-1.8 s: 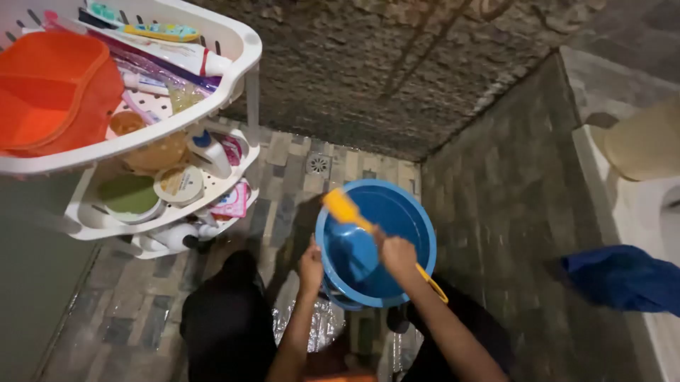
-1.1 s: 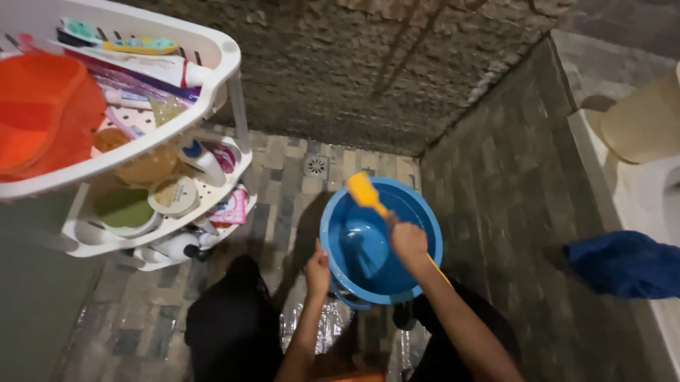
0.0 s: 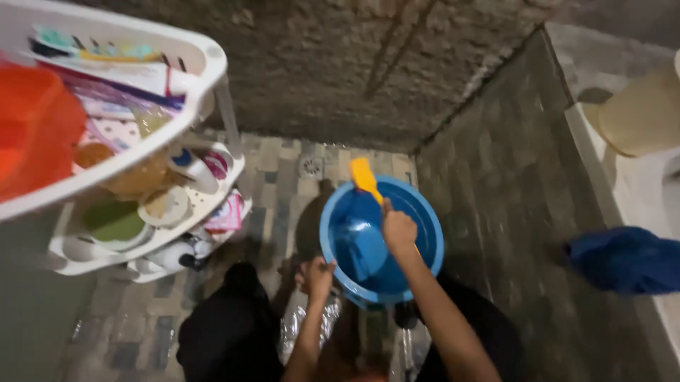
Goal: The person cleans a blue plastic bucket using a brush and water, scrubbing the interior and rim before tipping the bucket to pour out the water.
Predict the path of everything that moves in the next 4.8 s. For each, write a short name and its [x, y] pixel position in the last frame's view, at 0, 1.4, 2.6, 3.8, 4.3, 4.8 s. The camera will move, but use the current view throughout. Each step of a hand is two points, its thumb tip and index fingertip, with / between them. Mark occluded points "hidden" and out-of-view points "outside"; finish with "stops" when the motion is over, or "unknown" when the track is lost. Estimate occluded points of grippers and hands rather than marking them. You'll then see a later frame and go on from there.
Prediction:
yellow long-handled scrub brush: [387, 209] [373, 220] [370, 219] [394, 203] [394, 202] [376, 220]
left hand: [336, 263]/[328, 267] [326, 218]/[320, 213] [330, 236]/[330, 231] [328, 237]/[325, 233] [329, 238]/[326, 229] [327, 242]/[325, 224]
right hand: [382, 212]/[384, 208] [379, 221]/[380, 223] [379, 214]/[384, 221] [389, 211]/[393, 217] [392, 206]/[394, 204] [384, 213]/[387, 215]

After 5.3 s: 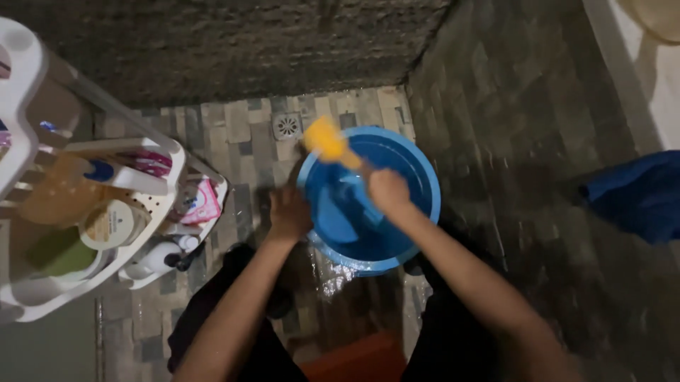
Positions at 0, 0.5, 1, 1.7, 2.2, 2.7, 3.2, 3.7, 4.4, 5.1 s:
blue plastic bucket: [368, 199] [360, 200] [365, 199] [352, 195] [349, 200] [338, 191] [340, 184] [341, 182] [334, 207] [354, 214]
yellow long-handled scrub brush: [368, 175] [378, 161] [358, 171] [371, 164] [340, 193] [336, 178] [326, 175] [321, 191] [341, 183] [400, 204]
left hand: [308, 220]/[303, 203] [363, 276]/[365, 264] [359, 264]/[364, 250] [335, 245]/[332, 237] [333, 264]/[340, 248] [304, 249]/[314, 226] [303, 233]/[291, 225] [311, 222]/[280, 211] [269, 196]/[255, 180] [292, 213]/[291, 200]
right hand: [364, 181]/[371, 181] [376, 164]/[383, 161] [359, 174]/[358, 167] [367, 166]/[371, 163] [343, 202]/[354, 197] [335, 182]/[339, 176] [322, 174]/[322, 169] [319, 191]/[323, 186] [342, 188]/[344, 181] [379, 201]/[385, 199]

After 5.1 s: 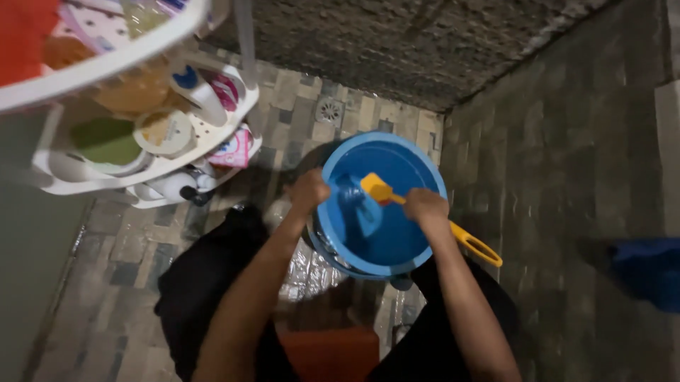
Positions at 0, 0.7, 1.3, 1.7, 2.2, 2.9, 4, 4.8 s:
blue plastic bucket: [378, 206] [373, 221] [368, 223] [369, 222] [375, 212] [370, 207] [367, 207] [374, 215]
yellow long-handled scrub brush: [423, 210] [387, 225] [374, 233] [445, 238] [392, 226] [387, 220] [410, 208] [410, 214]
left hand: [323, 185]/[323, 174] [356, 196]/[366, 182] [357, 181]/[358, 175] [344, 185]/[345, 181] [344, 186]/[339, 179] [344, 190]/[338, 179] [333, 194]/[331, 178] [342, 201]/[339, 186]
right hand: [405, 202]/[409, 202] [379, 221]/[379, 220] [372, 234]/[368, 233] [445, 246]/[440, 235] [399, 231]/[402, 220] [392, 222]/[395, 212] [412, 213]/[408, 210] [405, 217]/[406, 215]

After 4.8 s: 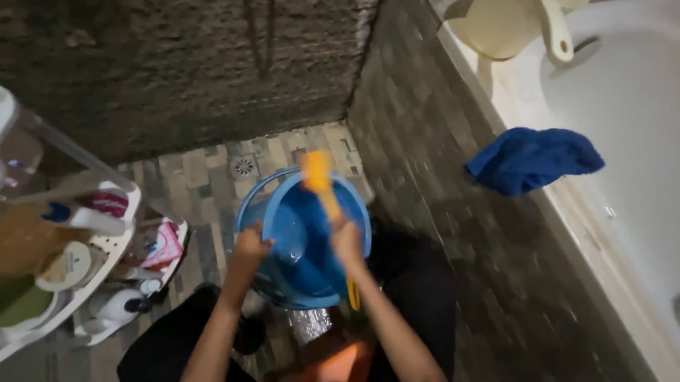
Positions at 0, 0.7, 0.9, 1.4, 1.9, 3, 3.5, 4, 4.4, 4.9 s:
blue plastic bucket: [306, 238] [306, 239] [306, 246] [301, 233] [301, 247] [292, 247] [318, 265] [309, 277] [317, 270] [298, 225]
yellow long-handled scrub brush: [336, 221] [328, 225] [342, 220] [312, 237] [329, 218] [348, 241] [348, 239] [350, 247] [356, 258] [325, 294]
left hand: [270, 242]/[263, 230] [272, 243]/[260, 226] [269, 243]/[263, 227] [260, 234]/[251, 217] [257, 230]/[255, 210] [232, 220]/[238, 208] [266, 217]/[270, 208] [264, 219]/[250, 204] [295, 307]/[298, 311] [253, 265]/[252, 259]
right hand: [331, 226]/[334, 224] [325, 224]/[329, 216] [333, 216]/[333, 211] [313, 241]/[316, 230] [325, 218]/[330, 211] [360, 243]/[338, 246] [357, 234]/[337, 232] [352, 247]/[336, 234] [358, 264]/[343, 246] [330, 300]/[326, 285]

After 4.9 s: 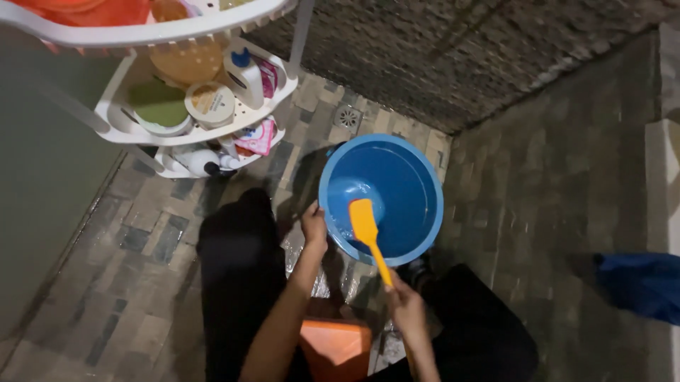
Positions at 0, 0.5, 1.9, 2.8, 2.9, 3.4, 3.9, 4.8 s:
yellow long-handled scrub brush: [385, 274] [379, 186] [391, 188] [398, 197] [408, 184] [389, 199] [395, 182] [418, 176]
left hand: [322, 206]/[322, 200] [318, 211]/[324, 201] [323, 210]/[324, 203] [354, 250]/[361, 238] [352, 250]/[358, 239] stops
right hand: [387, 282]/[389, 267] [377, 187]/[381, 191] [388, 188]/[390, 182] [395, 199]/[396, 191] [403, 183]/[405, 174] [385, 200]/[387, 191] [393, 184]/[395, 178] [414, 178]/[421, 177]

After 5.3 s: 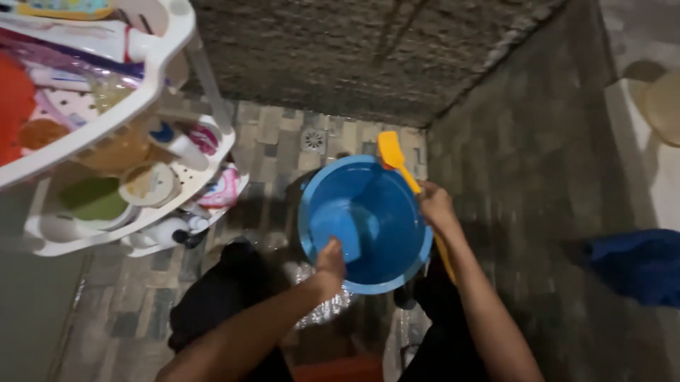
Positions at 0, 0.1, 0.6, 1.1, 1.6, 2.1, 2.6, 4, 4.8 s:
blue plastic bucket: [365, 224] [367, 222] [373, 217] [376, 217] [370, 216] [372, 213] [371, 214] [373, 201] [373, 203]
yellow long-handled scrub brush: [423, 197] [427, 198] [467, 196] [475, 280] [437, 319] [372, 326] [389, 326] [392, 184] [376, 185]
left hand: [331, 271]/[333, 259] [328, 271]/[330, 255] [361, 277]/[359, 271] [321, 206]/[310, 190] [309, 213]/[298, 213] [310, 213]/[303, 215] [305, 203]/[289, 202] [325, 218]/[304, 204] [326, 223]/[306, 209]
right hand: [420, 193]/[419, 185] [425, 196]/[428, 181] [470, 196]/[466, 179] [470, 277]/[468, 260] [439, 331]/[439, 314] [369, 359]/[374, 343] [400, 337]/[385, 319] [387, 189]/[392, 194] [375, 194]/[374, 186]

